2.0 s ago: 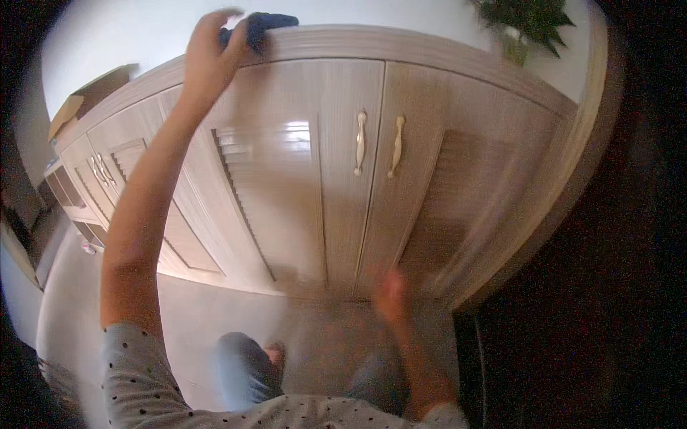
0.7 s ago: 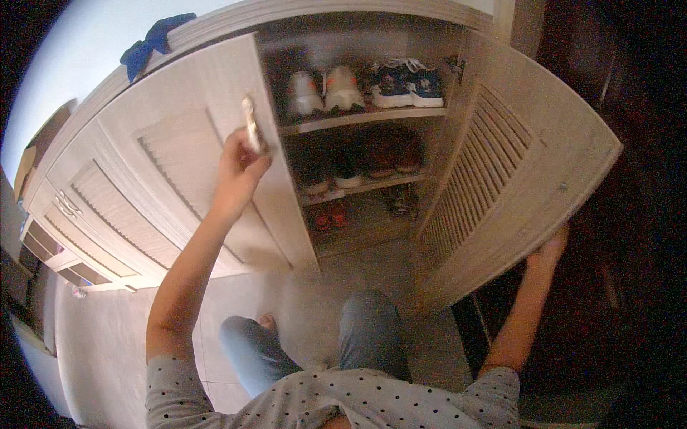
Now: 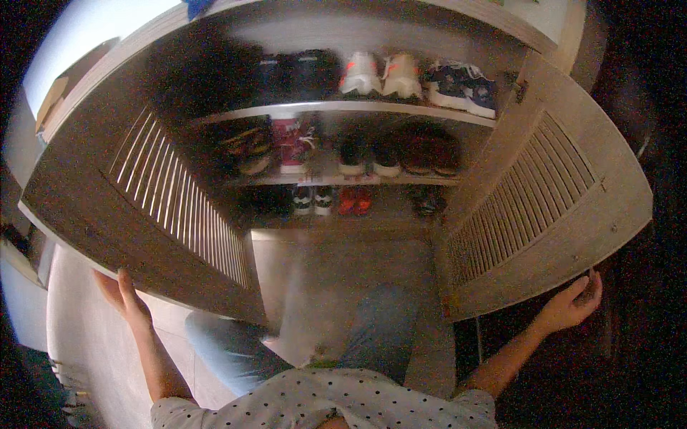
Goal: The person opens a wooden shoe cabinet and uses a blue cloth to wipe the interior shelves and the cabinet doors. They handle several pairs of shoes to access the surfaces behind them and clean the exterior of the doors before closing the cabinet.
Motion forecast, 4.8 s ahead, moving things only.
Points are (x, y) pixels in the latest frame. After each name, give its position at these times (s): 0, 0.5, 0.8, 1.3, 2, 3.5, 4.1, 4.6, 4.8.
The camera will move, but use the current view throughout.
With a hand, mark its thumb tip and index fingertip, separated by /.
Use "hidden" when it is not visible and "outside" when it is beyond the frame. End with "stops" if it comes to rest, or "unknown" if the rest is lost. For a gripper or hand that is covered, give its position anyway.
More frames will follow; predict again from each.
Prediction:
louvered wooden cabinet door: (156, 204) (152, 207) (176, 208) (170, 213) stops
left hand: (119, 269)/(98, 251) (133, 269)/(108, 253) (139, 256)/(128, 245) (249, 324)/(238, 310) (249, 358)/(243, 348) (237, 337)/(239, 334) (233, 328)/(236, 330) (250, 332)/(249, 324) (253, 328)/(253, 322)
right hand: (584, 274)/(596, 271) (542, 277)/(542, 269) (525, 285)/(523, 278) (478, 286)/(479, 276) (375, 352)/(372, 341) (370, 327)/(369, 306) (368, 334)/(371, 331) (370, 317)/(373, 313) (370, 295)/(371, 295)

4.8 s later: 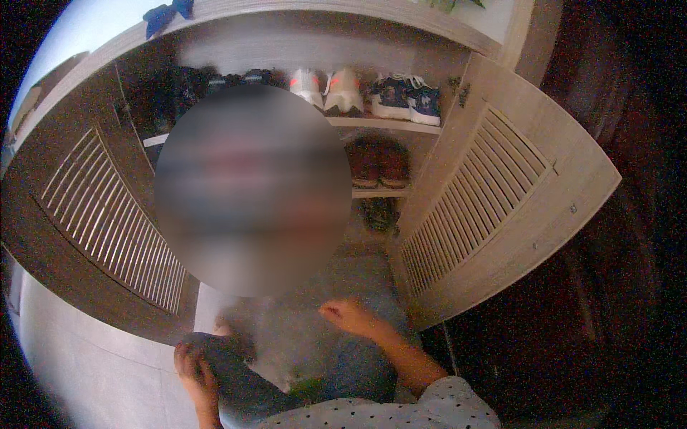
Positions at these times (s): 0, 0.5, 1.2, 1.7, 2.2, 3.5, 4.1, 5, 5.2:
black sneaker with white heel label: (220, 83) (220, 83) (220, 83) (220, 83) (220, 83) (231, 92) (226, 92) (217, 84) (217, 84)
left hand: (200, 359)/(199, 353) (220, 321)/(217, 319) (224, 316)/(222, 308) (216, 323)/(215, 315) (216, 328)/(214, 321) (206, 324)/(203, 317) (204, 329)/(201, 322) (199, 309)/(200, 303) (190, 240)/(193, 229)
right hand: (323, 312)/(324, 311) (363, 187)/(364, 181) (303, 73)/(320, 73) (309, 84)/(329, 81) (320, 76)/(340, 64) (230, 80)/(241, 63) (225, 75)/(234, 63) (259, 266)/(256, 269) (259, 267)/(252, 265)

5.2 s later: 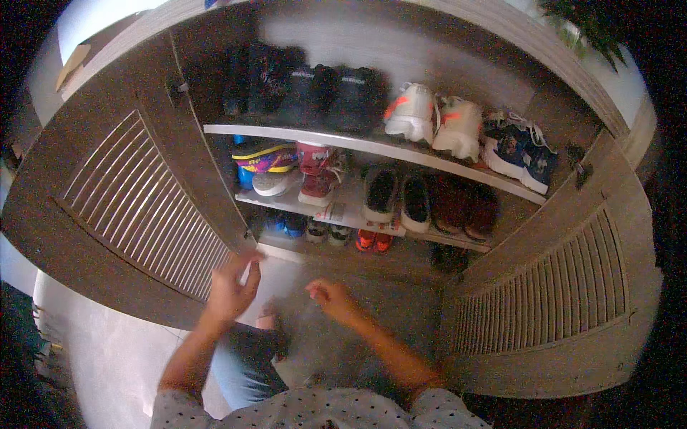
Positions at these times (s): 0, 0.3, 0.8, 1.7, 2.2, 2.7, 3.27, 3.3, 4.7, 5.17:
white sneaker with orange stripe: (458, 129) (458, 129) (458, 129) (458, 129) (463, 109) (453, 108) (460, 111) (460, 114) (449, 118) (449, 118)
left hand: (253, 268)/(258, 257) (329, 127)/(331, 108) (355, 119)/(333, 80) (435, 156)/(450, 133) (446, 128)/(449, 73) (439, 106)/(438, 86) (454, 108)/(448, 92) (455, 110)/(449, 94) (320, 303)/(320, 287) (320, 305)/(317, 292)
right hand: (316, 291)/(309, 288) (321, 303)/(317, 299) (324, 311)/(324, 310) (329, 325)/(327, 323) (319, 331)/(317, 326) (325, 328)/(326, 325) (327, 327)/(326, 320) (327, 326)/(325, 319) (341, 318)/(333, 313) (346, 316)/(345, 314)

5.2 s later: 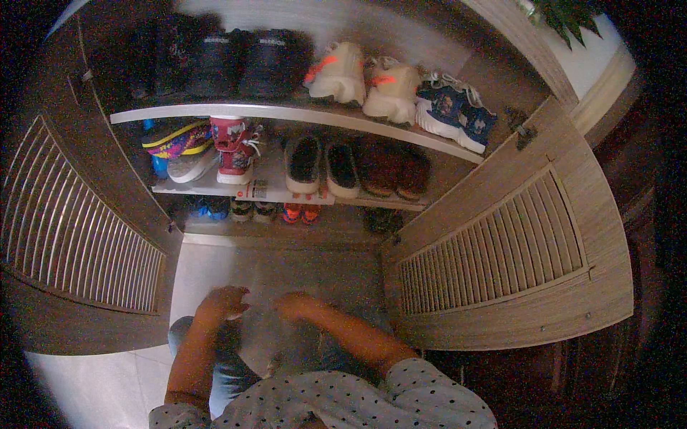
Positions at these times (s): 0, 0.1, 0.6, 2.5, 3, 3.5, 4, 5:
white sneaker with orange stripe: (337, 74) (337, 74) (337, 74) (315, 76) (327, 76) stops
white sneaker with orange stripe: (392, 91) (392, 91) (392, 91) (392, 91) (392, 91) (378, 93) stops
left hand: (250, 307)/(246, 291) (253, 305)/(250, 288) (242, 310)/(242, 302) (261, 295)/(253, 297) (263, 297)/(254, 298) stops
right hand: (281, 312)/(280, 310) (283, 308)/(281, 306) (277, 303)/(266, 298) (335, 103)/(331, 50) (354, 95)/(343, 59) (399, 127)/(389, 71) (396, 117)/(384, 68) (396, 119)/(386, 70)

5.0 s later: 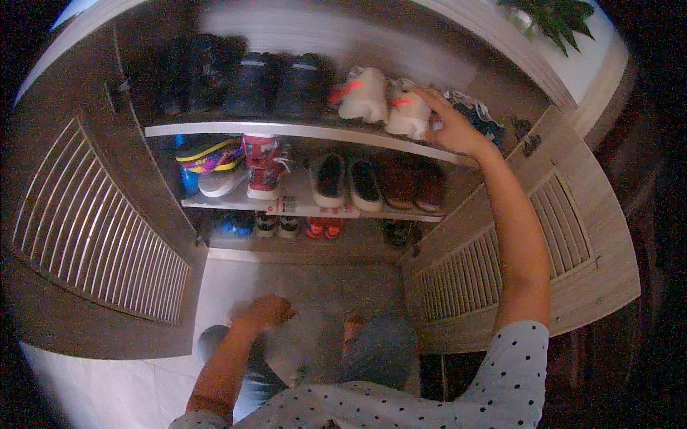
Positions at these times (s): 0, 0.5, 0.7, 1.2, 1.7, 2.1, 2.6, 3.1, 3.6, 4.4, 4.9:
left hand: (297, 313)/(285, 313) (285, 316)/(280, 310) (286, 318)/(279, 311) (291, 321)/(287, 310) (285, 326)/(280, 312) (284, 324)/(279, 314) (282, 323)/(276, 312) (287, 330)/(280, 321) (289, 336)/(282, 326) (287, 337)/(282, 330) (287, 329)/(285, 318)
right hand: (425, 134)/(414, 88) (315, 126)/(319, 93) (312, 133)/(322, 104) (319, 138)/(329, 106) (393, 168)/(415, 136) (405, 166)/(422, 135) (406, 159)/(418, 132) (427, 106)/(429, 83) (431, 112)/(433, 90) (429, 112)/(435, 90) (391, 117)/(394, 100)

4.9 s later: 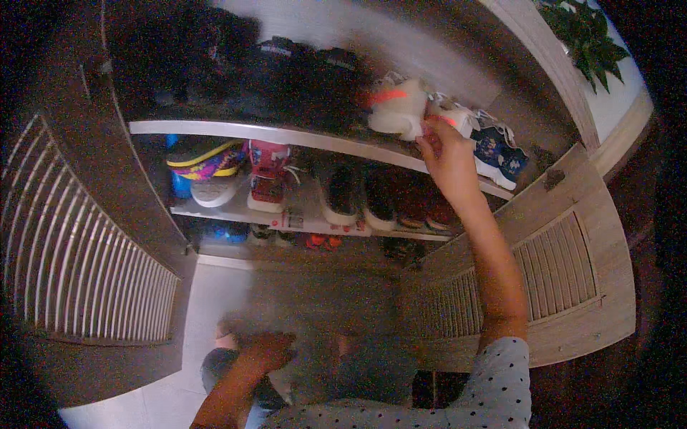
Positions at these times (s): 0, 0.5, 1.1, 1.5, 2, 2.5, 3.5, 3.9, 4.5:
left hand: (294, 353)/(290, 340) (287, 337)/(280, 323) (252, 332)/(251, 326) (270, 326)/(271, 319) (272, 321)/(273, 318) (280, 321)/(274, 320) (291, 326)/(288, 320) (299, 344)/(299, 333) (273, 367)/(282, 354)
right hand: (423, 139)/(429, 121) (333, 293)/(330, 287) (308, 355)/(299, 348) (314, 365)/(308, 361) (317, 368)/(312, 364) (324, 373)/(317, 365) (326, 339)/(325, 334) unknown

